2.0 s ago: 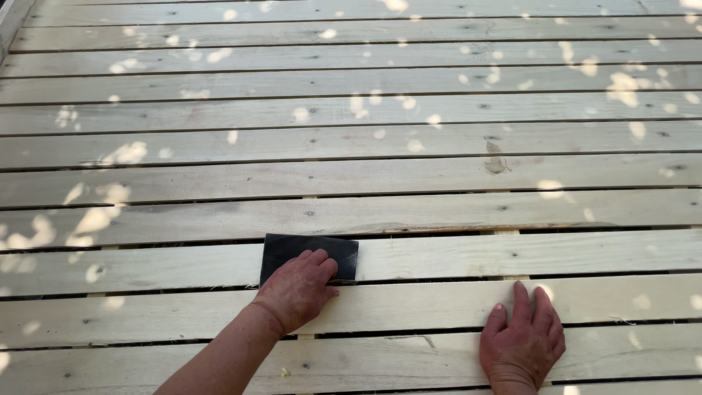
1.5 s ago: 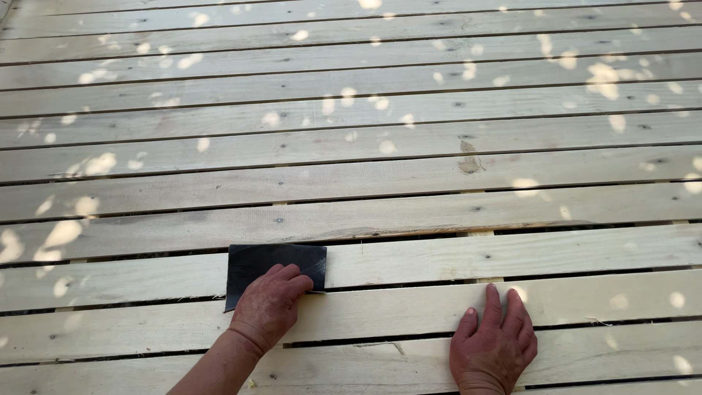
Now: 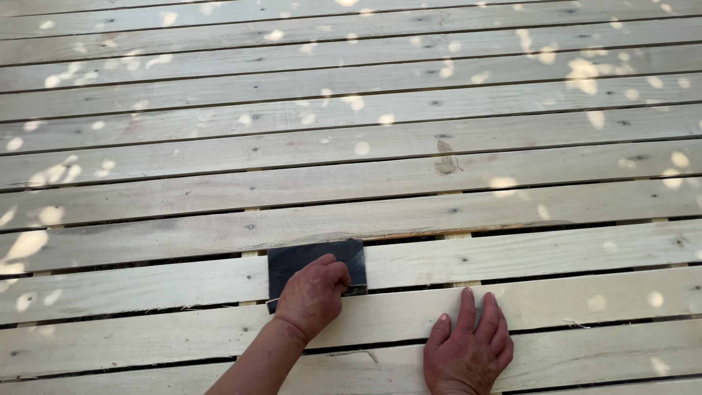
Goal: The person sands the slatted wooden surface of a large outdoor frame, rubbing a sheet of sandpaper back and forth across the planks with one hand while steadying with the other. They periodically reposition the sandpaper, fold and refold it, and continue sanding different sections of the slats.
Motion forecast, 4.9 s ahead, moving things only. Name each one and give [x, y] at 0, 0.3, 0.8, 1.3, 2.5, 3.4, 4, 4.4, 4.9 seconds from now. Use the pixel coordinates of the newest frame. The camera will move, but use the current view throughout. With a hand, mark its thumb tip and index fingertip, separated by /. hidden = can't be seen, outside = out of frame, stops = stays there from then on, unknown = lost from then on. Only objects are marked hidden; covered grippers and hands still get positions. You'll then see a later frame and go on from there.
black sandpaper sheet: [316, 271] [325, 271] [299, 275] [299, 273] [306, 274] [272, 278] [286, 276] [384, 269] [404, 267]
left hand: [339, 285]/[342, 287] [345, 283]/[347, 282] [329, 296]/[338, 292] [332, 289]/[336, 290] [339, 287]/[345, 288] [313, 289]/[318, 290] [324, 292]/[329, 294] [412, 290]/[417, 288] [431, 294]/[435, 289]

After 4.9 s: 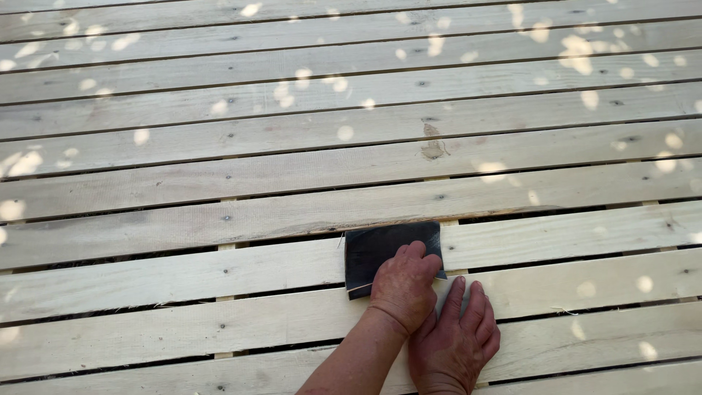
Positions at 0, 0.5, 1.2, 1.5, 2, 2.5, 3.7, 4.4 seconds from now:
black sandpaper sheet: [393, 256] [422, 250] [406, 254] [387, 256] [296, 265] [332, 260] [180, 279] [171, 282]
left hand: [420, 282]/[424, 276] [459, 283]/[455, 273] [439, 278]/[444, 271] [430, 282]/[425, 276] [335, 281]/[339, 279] [359, 276]/[366, 277] [214, 297]/[218, 296] [205, 300]/[211, 298]
right hand: [427, 307]/[463, 279] [416, 314]/[462, 280] [420, 314]/[462, 280] [422, 312]/[459, 282] [430, 308]/[463, 280] [441, 304]/[472, 277] [334, 310]/[369, 283] [347, 309]/[381, 281]

